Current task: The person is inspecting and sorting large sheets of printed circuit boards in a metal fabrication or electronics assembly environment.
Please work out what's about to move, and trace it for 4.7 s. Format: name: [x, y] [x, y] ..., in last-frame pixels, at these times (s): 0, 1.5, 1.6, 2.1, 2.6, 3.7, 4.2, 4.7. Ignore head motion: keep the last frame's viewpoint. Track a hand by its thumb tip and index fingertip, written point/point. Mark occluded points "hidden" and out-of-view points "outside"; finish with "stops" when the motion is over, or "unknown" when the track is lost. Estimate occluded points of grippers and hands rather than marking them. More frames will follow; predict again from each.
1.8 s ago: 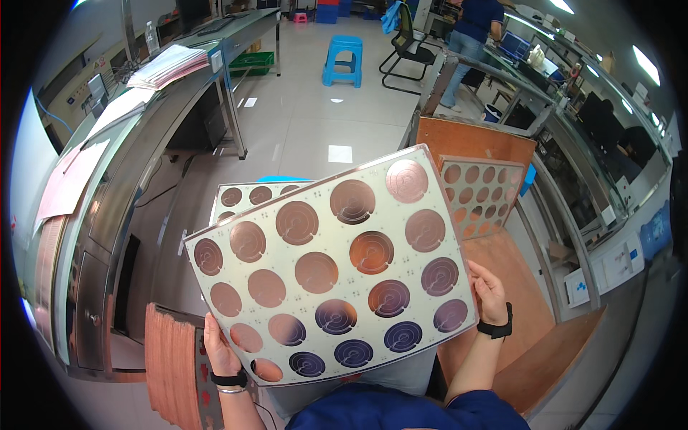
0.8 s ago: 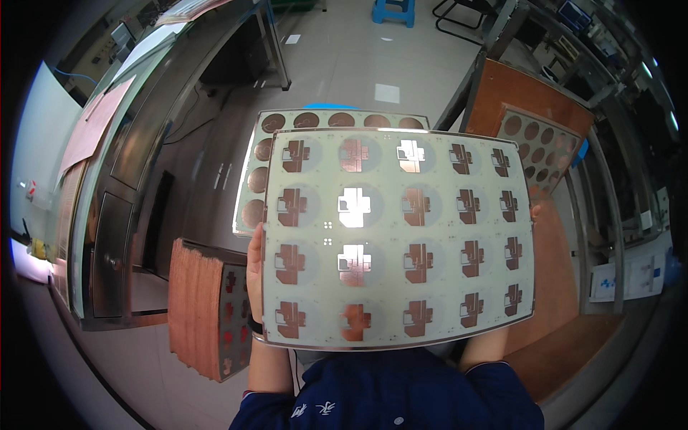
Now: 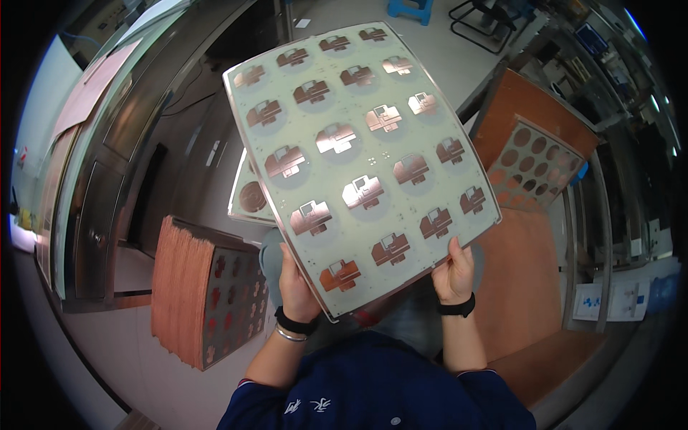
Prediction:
pale green circuit board panel with copper circles: [360, 156] [371, 159] [371, 158] [367, 148] [379, 140] [531, 223] [530, 157] [534, 154]
left hand: [285, 245]/[320, 228] [291, 235]/[298, 226] [291, 235]/[297, 226] [290, 241]/[295, 227] [288, 236]/[295, 219] [272, 198]/[278, 189] [261, 200]/[266, 190] [216, 195]/[215, 187]
right hand: [458, 237]/[453, 215] [480, 208]/[466, 204] [479, 210]/[467, 205] [473, 215]/[466, 213] [478, 224]/[471, 216] [544, 246]/[546, 241] [484, 154]/[510, 150] [486, 156]/[506, 148]

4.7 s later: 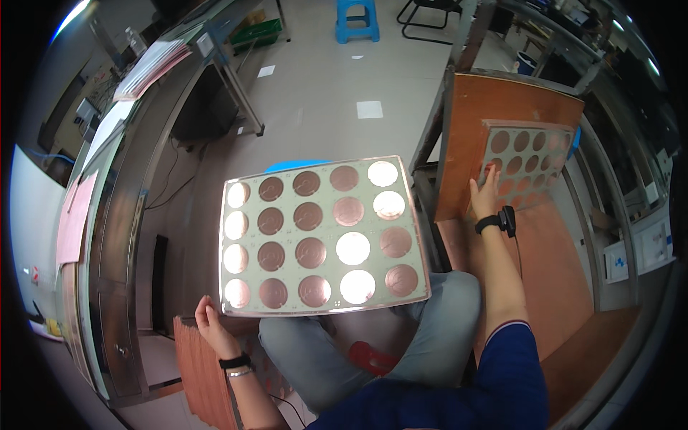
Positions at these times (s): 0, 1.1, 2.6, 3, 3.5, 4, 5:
pale green circuit board panel with copper circles: [312, 234] [307, 264] [307, 289] [306, 292] [330, 296] [349, 309] [362, 313]
left hand: [207, 307]/[205, 298] [207, 332]/[211, 313] [265, 336]/[270, 314] [254, 340]/[259, 320] [272, 358]/[281, 335] [240, 325]/[254, 316] [246, 324]/[250, 295]
right hand: [472, 182]/[492, 167] [469, 256]/[457, 234] [483, 290]/[465, 281] [472, 310]/[461, 306] [484, 269]/[468, 271] [494, 271]/[475, 262] [503, 244]/[491, 234]

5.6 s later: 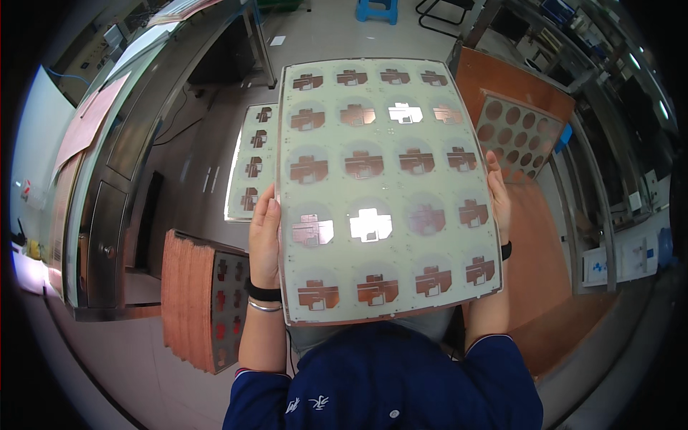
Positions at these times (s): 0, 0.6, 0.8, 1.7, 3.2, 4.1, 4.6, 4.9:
left hand: [274, 201]/[283, 183] [270, 205]/[279, 188] [270, 205]/[278, 188] [266, 211]/[272, 193] [282, 227]/[284, 205] [282, 229]/[281, 212] [279, 228]/[278, 211] [276, 218]/[277, 201]
right hand: [491, 174]/[485, 155] [488, 174]/[481, 157] [488, 176]/[481, 159] [485, 180]/[480, 161] [489, 188]/[482, 170] [494, 190]/[489, 176] [504, 198]/[489, 168] [469, 212]/[457, 195]

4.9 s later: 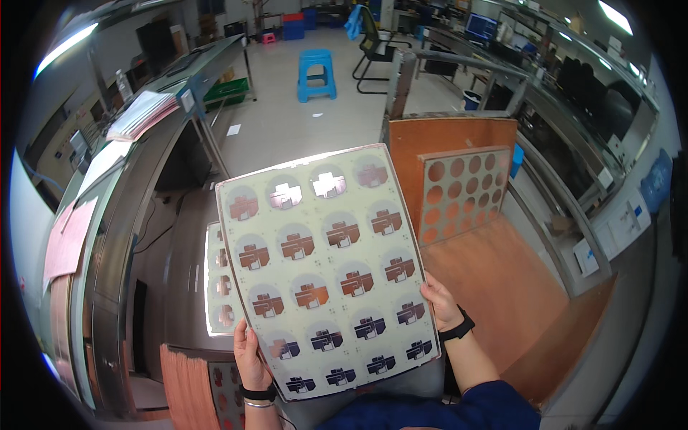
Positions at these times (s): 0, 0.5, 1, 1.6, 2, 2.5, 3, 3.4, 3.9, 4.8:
pale green circuit board panel with copper circles: [328, 277] [478, 233] [483, 252] [457, 191] stops
pale green circuit board panel with copper circles: [219, 282] [219, 282] [219, 282] [219, 282] [282, 266] [279, 266] [295, 283] [275, 296] [266, 303] [276, 304]
left hand: [249, 332]/[248, 316] [244, 319]/[246, 305] [240, 324]/[243, 313] [208, 333]/[206, 323] [211, 324]/[211, 318] [203, 337]/[204, 324] [229, 334]/[232, 312] [252, 332]/[248, 314] [244, 334]/[243, 317] [254, 344]/[250, 329]
right hand: [423, 286]/[409, 272] [521, 277]/[520, 264] [516, 255]/[515, 249] [386, 265]/[386, 248] [375, 291]/[385, 265] [411, 270]/[401, 261] [426, 286]/[410, 283] [422, 278]/[409, 270] [413, 280]/[404, 270] [420, 285]/[407, 280]

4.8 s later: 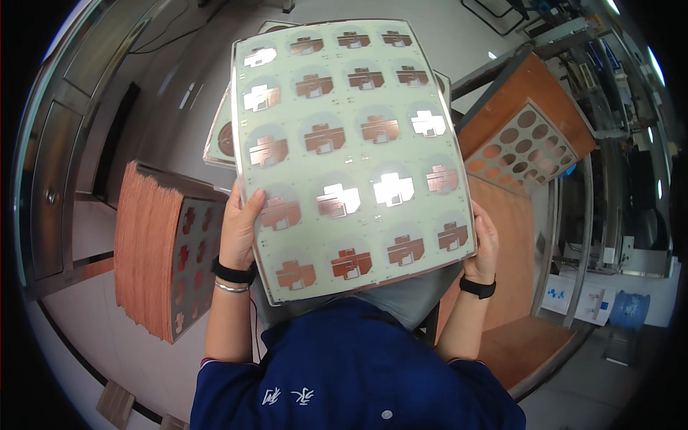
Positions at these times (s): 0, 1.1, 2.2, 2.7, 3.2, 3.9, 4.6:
pale green circuit board panel with copper circles: [353, 150] [348, 143] [387, 159] [423, 105] [406, 145] [391, 163] [405, 177]
left hand: [262, 192]/[259, 168] [259, 198]/[253, 170] [268, 213]/[279, 187] [225, 159]/[233, 137] [279, 147]/[289, 118] [274, 159]/[282, 142] [257, 158]/[303, 138]
right hand: [479, 216]/[467, 202] [475, 225]/[465, 212] [500, 205]/[481, 190] [548, 213]/[547, 191] [525, 182]/[521, 165] [513, 188]/[508, 169] [502, 197]/[491, 190]

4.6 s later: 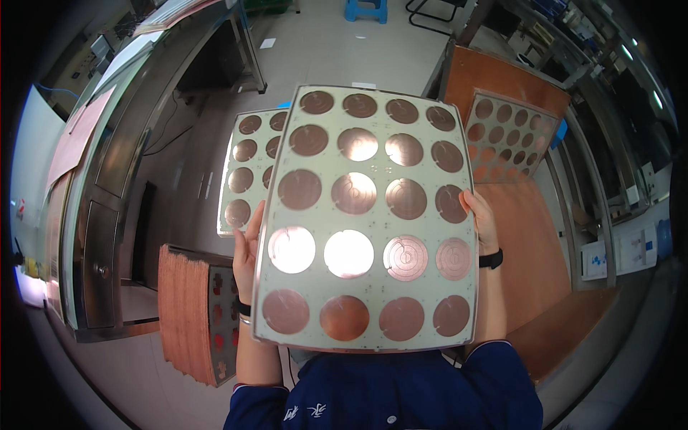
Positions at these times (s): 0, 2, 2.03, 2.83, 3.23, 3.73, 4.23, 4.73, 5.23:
pale green circuit board panel with copper circles: [376, 210] [339, 183] [338, 184] [332, 195] [334, 193] [357, 180] [362, 163] [360, 198] [369, 193]
left hand: [238, 229]/[270, 206] [261, 238]/[268, 216] [260, 238]/[266, 217] [252, 243]/[259, 225] [248, 241]/[256, 223] [216, 244]/[246, 214] [259, 251]/[265, 234] [238, 257]/[243, 246] [216, 260]/[221, 250]
right hand: [467, 194]/[454, 192] [475, 216]/[457, 208] [473, 216]/[455, 208] [454, 216]/[441, 203] [460, 216]/[441, 205] [451, 192]/[443, 188] [502, 195]/[489, 181] [505, 194]/[493, 182] [512, 197]/[508, 191]

